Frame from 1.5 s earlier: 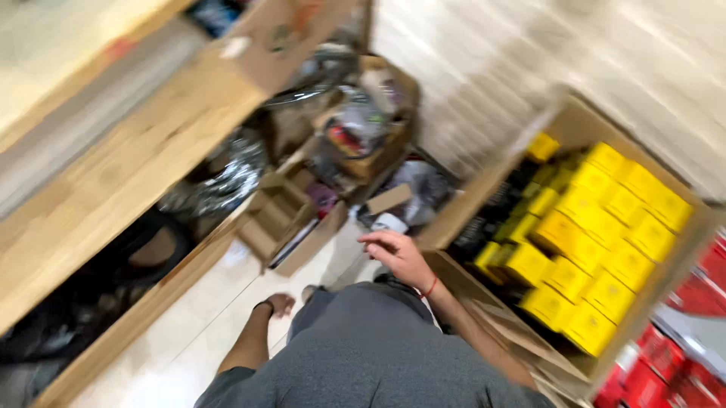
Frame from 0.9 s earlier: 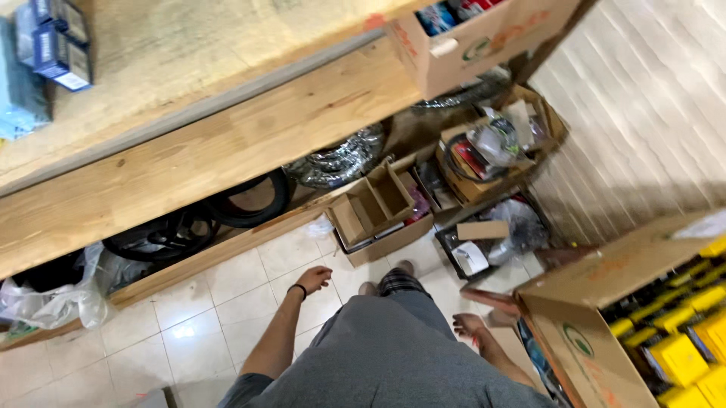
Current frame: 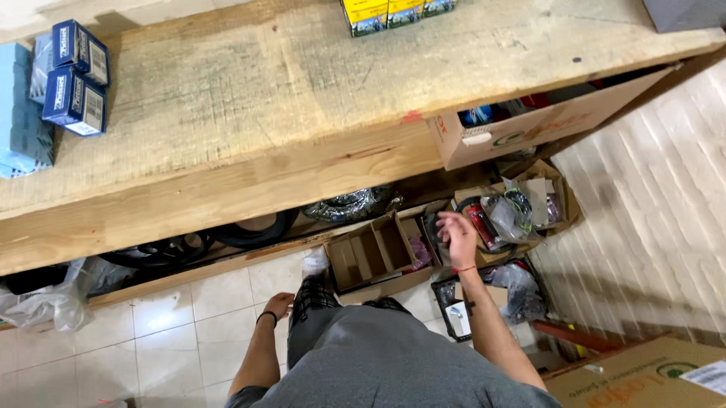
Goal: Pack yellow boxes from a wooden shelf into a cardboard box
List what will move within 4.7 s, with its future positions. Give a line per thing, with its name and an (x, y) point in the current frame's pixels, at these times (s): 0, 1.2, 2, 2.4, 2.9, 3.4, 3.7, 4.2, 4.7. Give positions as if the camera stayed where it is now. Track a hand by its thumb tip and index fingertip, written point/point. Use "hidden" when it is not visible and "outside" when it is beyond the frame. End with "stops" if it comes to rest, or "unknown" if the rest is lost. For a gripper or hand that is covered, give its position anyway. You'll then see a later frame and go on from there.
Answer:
small yellow box: (366, 16) (375, 27) (347, 78) (391, 122) (433, 172) (436, 196) (450, 229) (484, 354) outside
left hand: (299, 291)/(297, 290) (280, 230)/(281, 232) (281, 228)/(283, 230) (313, 222)/(313, 223) (400, 202)/(403, 157) (407, 179)/(453, 175) (419, 218)/(466, 223) (449, 403)/(459, 369) outside
right hand: (449, 219)/(440, 213) (333, 46)/outside (316, 87)/(347, 41) (368, 138)/(407, 102) (404, 197)/(461, 171) (407, 278)/(421, 256) (411, 325)/(431, 297) (448, 378)/outside outside

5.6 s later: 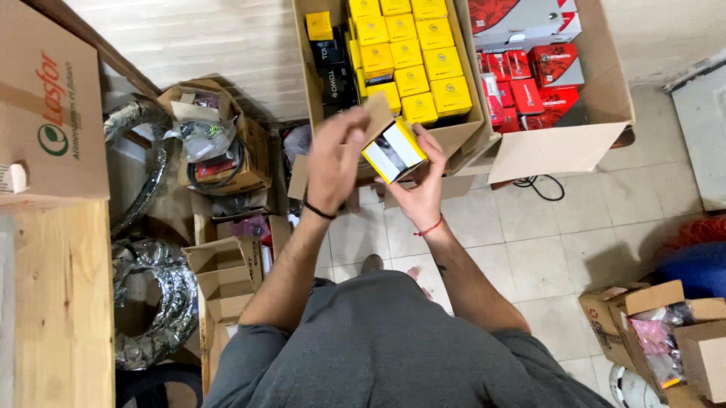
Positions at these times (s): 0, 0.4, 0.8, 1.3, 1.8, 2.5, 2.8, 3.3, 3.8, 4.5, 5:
small yellow box: (392, 150) (393, 128) (387, 99) (363, 64) (354, 52) (392, 35) (402, 31) (402, 12) outside stops
metal piston in a clear plastic bag: hidden hidden (384, 116) (367, 79) (357, 69) (381, 68) (386, 58) (366, 29) (368, 29) (391, 38) (392, 37)
left hand: (359, 131)/(368, 115) (392, 138)/(378, 103) (388, 119)/(373, 58) (344, 62)/(357, 33) (330, 37)/(359, 29) (379, 81)/(384, 51) (386, 75)/(386, 43) (369, 43)/(361, 13) (372, 49)/(367, 12) (365, 29)/(364, 21) (380, 45)/(370, 30)
right hand: (378, 175)/(423, 136) (391, 158)/(414, 123) (389, 130)/(419, 88) (368, 90)/(381, 73) (371, 86)/(380, 52) (384, 77)/(397, 36) (395, 71)/(410, 34) (413, 33)/(423, 15) (417, 33)/(421, 18) (416, 50)/(401, 40) (408, 55)/(413, 28)

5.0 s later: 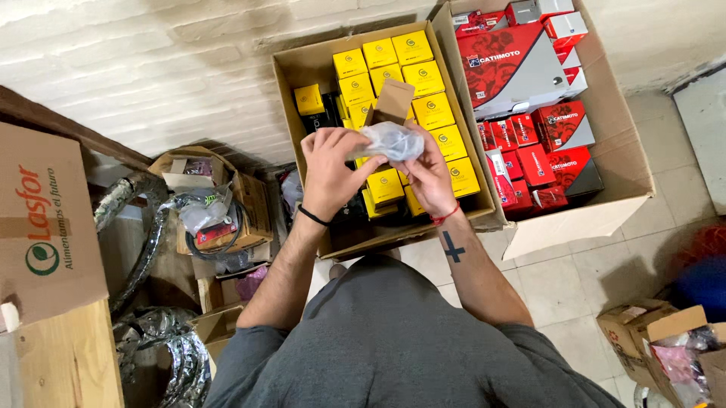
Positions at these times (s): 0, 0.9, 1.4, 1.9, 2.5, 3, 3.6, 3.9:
metal piston in a clear plastic bag: (394, 143) (387, 151) (384, 150) (382, 151) (383, 152) stops
left hand: (381, 159)/(370, 145) (363, 150)/(384, 143) (370, 151)/(380, 152) (365, 164)/(362, 162) (384, 167)/(369, 157) (387, 167)/(382, 142) (394, 166)/(390, 134) (393, 165)/(389, 134)
right hand: (411, 155)/(414, 123) (402, 156)/(401, 130) (395, 157)/(391, 137) (396, 155)/(388, 138) (401, 149)/(394, 135) (404, 144)/(397, 138) (411, 142)/(412, 150) (410, 147)/(408, 151)

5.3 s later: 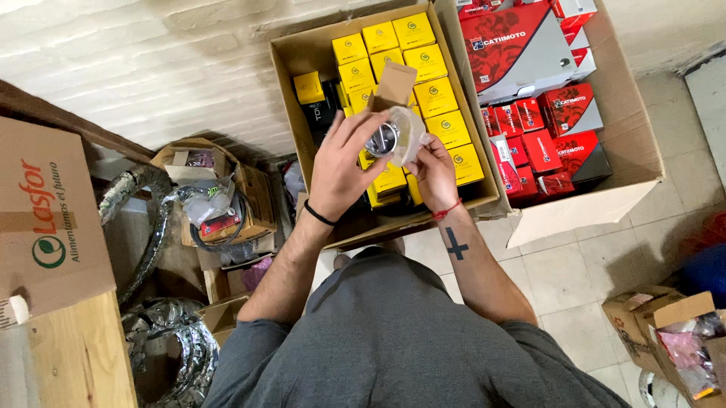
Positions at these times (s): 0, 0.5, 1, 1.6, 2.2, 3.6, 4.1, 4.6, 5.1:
metal piston in a clear plastic bag: (388, 137) (383, 134) (386, 137) (382, 133) (383, 130) (402, 133) (383, 141) (389, 145) (395, 139)
left hand: (391, 155)/(388, 111) (385, 154)/(373, 106) (388, 159)/(378, 114) (388, 153)/(378, 110) (390, 152)/(380, 111) (378, 159)/(382, 110) (396, 158)/(382, 111) (388, 149)/(387, 119) (388, 158)/(391, 134)
right hand: (418, 144)/(417, 139) (415, 140)/(416, 139) (409, 142)/(409, 137) (401, 142)/(399, 141) (395, 139)/(396, 141) (393, 148)/(414, 113) (374, 173)/(381, 136) (389, 131)/(388, 129) (402, 97)/(406, 91)

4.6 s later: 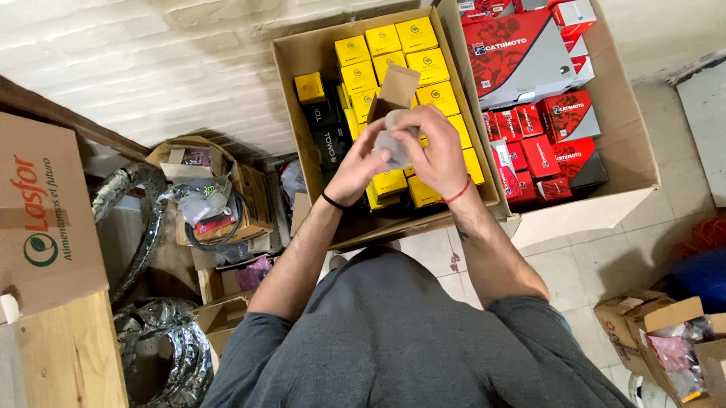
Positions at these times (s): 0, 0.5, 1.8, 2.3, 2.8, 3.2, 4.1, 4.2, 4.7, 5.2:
small yellow box: (395, 94) (395, 94) (390, 115) (392, 117) (391, 118) (392, 120) (386, 131) stops
metal piston in a clear plastic bag: (392, 145) (399, 139) (397, 113) (393, 118) (392, 131) (391, 128) hidden hidden hidden hidden
left hand: (391, 149)/(389, 119) (391, 158)/(393, 134) (372, 116)/(375, 104) (367, 118)/(366, 121) (371, 132)/(369, 134) (381, 129)/(384, 128) (378, 130)/(359, 96) (383, 132)/(372, 97) (384, 139)/(398, 122) (376, 131)/(386, 111)
right hand: (394, 131)/(393, 129) (408, 97)/(412, 92) (400, 133)/(408, 95) (403, 128)/(395, 110) (390, 131)/(396, 124) (408, 138)/(406, 129) (395, 159)/(393, 127) (396, 160)/(392, 125) (405, 152)/(416, 117) (399, 146)/(405, 112)

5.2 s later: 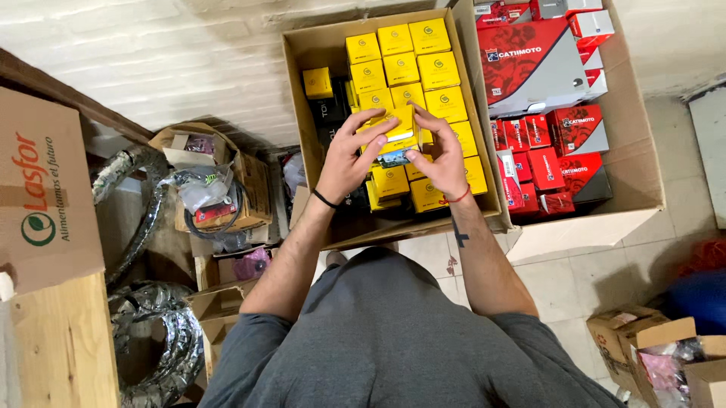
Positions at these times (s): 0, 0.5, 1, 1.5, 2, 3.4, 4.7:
small yellow box: (392, 136) (391, 142) (381, 140) (378, 145) (326, 74) (344, 70) (339, 105)
left hand: (382, 136)/(394, 117) (402, 164)/(396, 123) (392, 169)/(378, 136) (366, 169)/(358, 150) (327, 99)/(316, 47) (342, 78)/(337, 60) (344, 113)/(353, 104)
right hand: (405, 152)/(413, 119) (401, 144)/(407, 112) (380, 156)/(392, 112) (375, 174)/(386, 105) (415, 141)/(419, 106) (461, 146)/(459, 133) (466, 149)/(462, 136)

